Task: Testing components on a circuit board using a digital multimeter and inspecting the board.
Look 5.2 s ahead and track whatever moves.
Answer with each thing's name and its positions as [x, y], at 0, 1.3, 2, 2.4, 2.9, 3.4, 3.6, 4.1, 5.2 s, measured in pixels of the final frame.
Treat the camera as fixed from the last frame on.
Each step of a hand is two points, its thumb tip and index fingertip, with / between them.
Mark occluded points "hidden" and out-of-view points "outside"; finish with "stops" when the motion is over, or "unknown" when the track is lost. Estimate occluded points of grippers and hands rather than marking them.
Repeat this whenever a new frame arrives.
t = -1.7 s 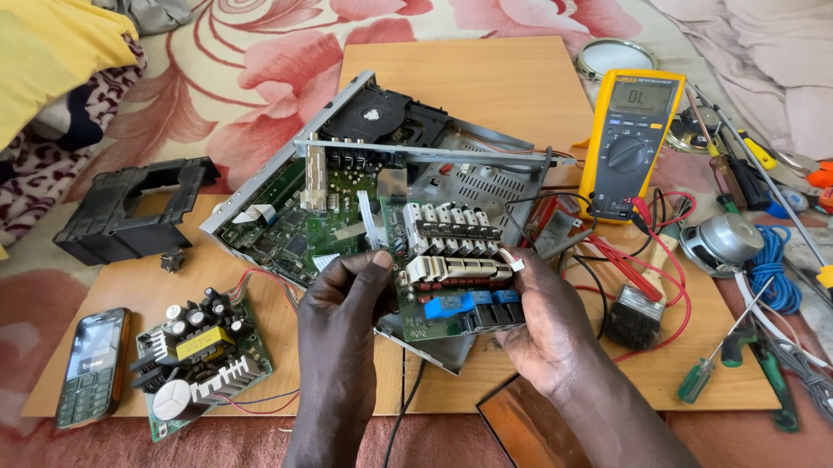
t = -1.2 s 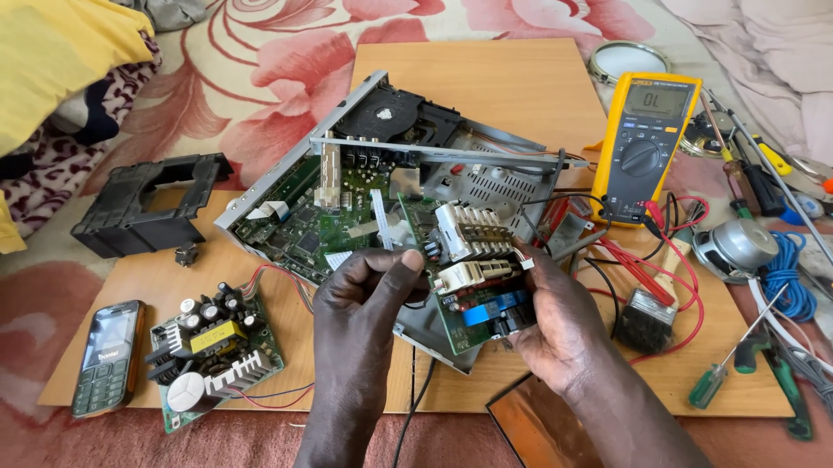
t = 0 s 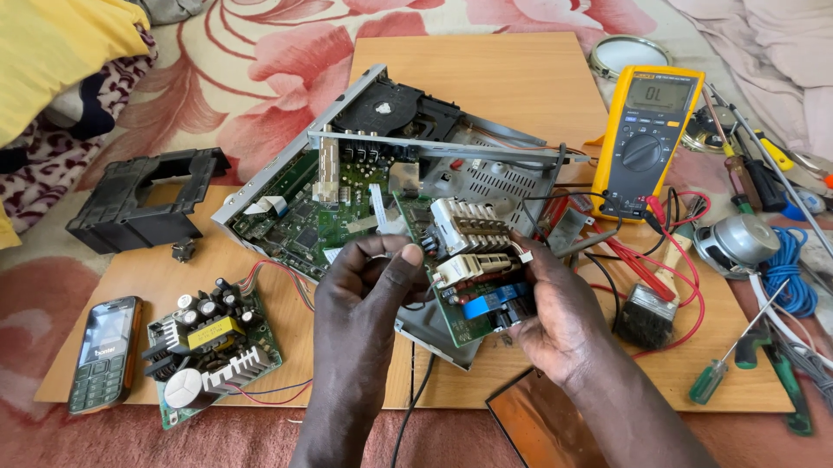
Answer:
green circuit board with blue relays and white connectors: [466, 268] [441, 229] stops
left hand: [413, 252]/[412, 250] [417, 263]/[379, 248] [419, 264]/[394, 239] [419, 263]/[398, 244] [418, 264]/[393, 242] [417, 258]/[381, 241] [417, 256]/[399, 239] stops
right hand: [511, 232]/[501, 240] [506, 227]/[513, 224] [512, 229]/[517, 228] [510, 227]/[516, 225] [512, 228]/[517, 227] [507, 231]/[509, 226] [507, 229]/[507, 224] stops

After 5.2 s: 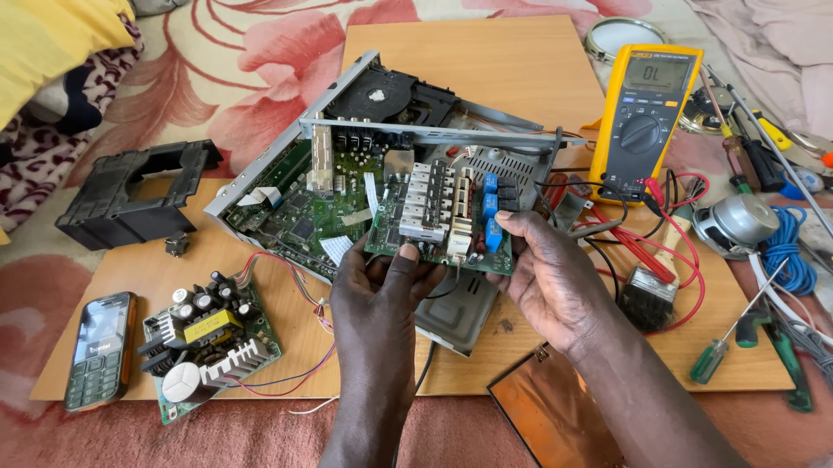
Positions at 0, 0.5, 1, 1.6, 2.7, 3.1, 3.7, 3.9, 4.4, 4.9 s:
left hand: [407, 246]/[395, 228] [421, 246]/[392, 229] [442, 259]/[392, 231] [429, 251]/[388, 232] [408, 254]/[391, 237] [421, 252]/[385, 234] [438, 254]/[400, 235] [438, 255]/[402, 235] [438, 256]/[400, 236] [424, 252]/[398, 236]
right hand: [502, 218]/[499, 209] [501, 217]/[494, 209] [498, 217]/[487, 211] [498, 218]/[488, 210] [495, 220]/[486, 214] [494, 224]/[481, 212] [495, 219]/[489, 212] stops

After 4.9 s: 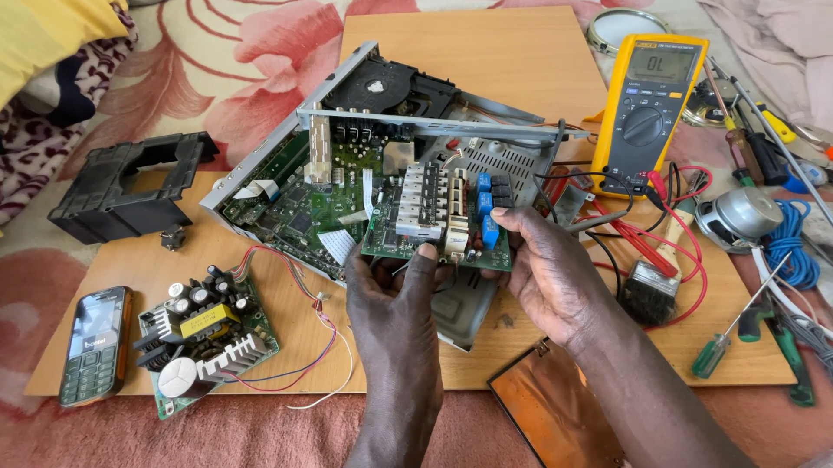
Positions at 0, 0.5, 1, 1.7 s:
left hand: [423, 246]/[397, 230] [407, 245]/[398, 233] [405, 255]/[402, 242] [407, 252]/[405, 249]

